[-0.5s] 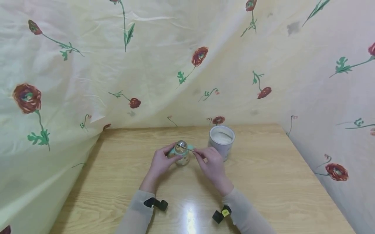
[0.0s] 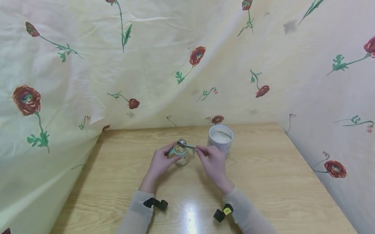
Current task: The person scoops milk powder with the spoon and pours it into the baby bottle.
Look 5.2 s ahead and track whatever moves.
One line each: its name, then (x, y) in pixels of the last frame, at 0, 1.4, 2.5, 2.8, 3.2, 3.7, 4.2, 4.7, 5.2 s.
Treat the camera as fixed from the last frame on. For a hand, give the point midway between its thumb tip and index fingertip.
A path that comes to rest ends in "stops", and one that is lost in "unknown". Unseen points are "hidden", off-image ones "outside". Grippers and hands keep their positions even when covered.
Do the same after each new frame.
metal measuring spoon: (188, 146) (210, 132) (223, 135) (219, 137) (218, 139) (219, 139) (220, 140) (227, 138) (227, 137)
left hand: (186, 149) (189, 142) (223, 136) (222, 136) unknown
right hand: (203, 150) (228, 136) (233, 137) (229, 139) (226, 141) (225, 141) (230, 137) (243, 139) (246, 142)

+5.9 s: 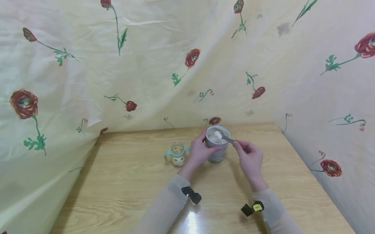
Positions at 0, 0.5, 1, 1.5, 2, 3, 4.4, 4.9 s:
metal measuring spoon: (224, 137) (225, 138) (225, 136) (225, 137) (225, 137) (224, 136) (216, 137) (211, 139)
left hand: (220, 136) (220, 137) (220, 136) (220, 136) (220, 136) (215, 136) (182, 142) (181, 147)
right hand: (242, 143) (242, 143) (242, 142) (242, 142) (242, 141) (241, 141) (234, 143) (229, 144)

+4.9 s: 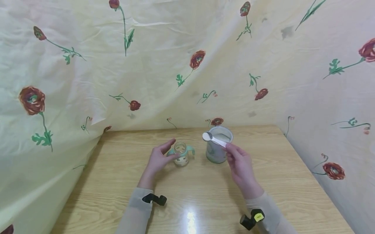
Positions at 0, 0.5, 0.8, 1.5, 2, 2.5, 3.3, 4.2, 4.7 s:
metal measuring spoon: (214, 139) (202, 143) (191, 145) (189, 148) (188, 149) stops
right hand: (232, 145) (221, 149) (208, 149) (205, 150) (203, 152) (200, 153) (198, 156) stops

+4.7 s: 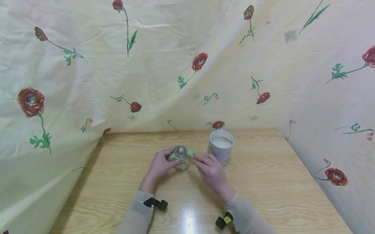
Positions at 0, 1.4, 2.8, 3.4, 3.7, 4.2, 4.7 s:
metal measuring spoon: (187, 154) (187, 154) (193, 147) (212, 137) (219, 136) (227, 139) (233, 142)
left hand: (187, 154) (187, 153) (188, 150) (191, 147) (198, 146) (216, 147) (221, 144)
right hand: (199, 161) (200, 160) (211, 151) (231, 140) (238, 137) (243, 139) (241, 141)

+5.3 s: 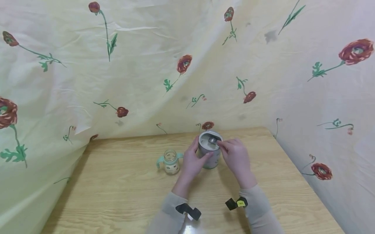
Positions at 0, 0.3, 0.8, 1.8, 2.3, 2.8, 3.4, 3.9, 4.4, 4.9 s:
right hand: (225, 144) (224, 144) (222, 145) (218, 145) (223, 144) (222, 144) (228, 143) (233, 143) (234, 143) unknown

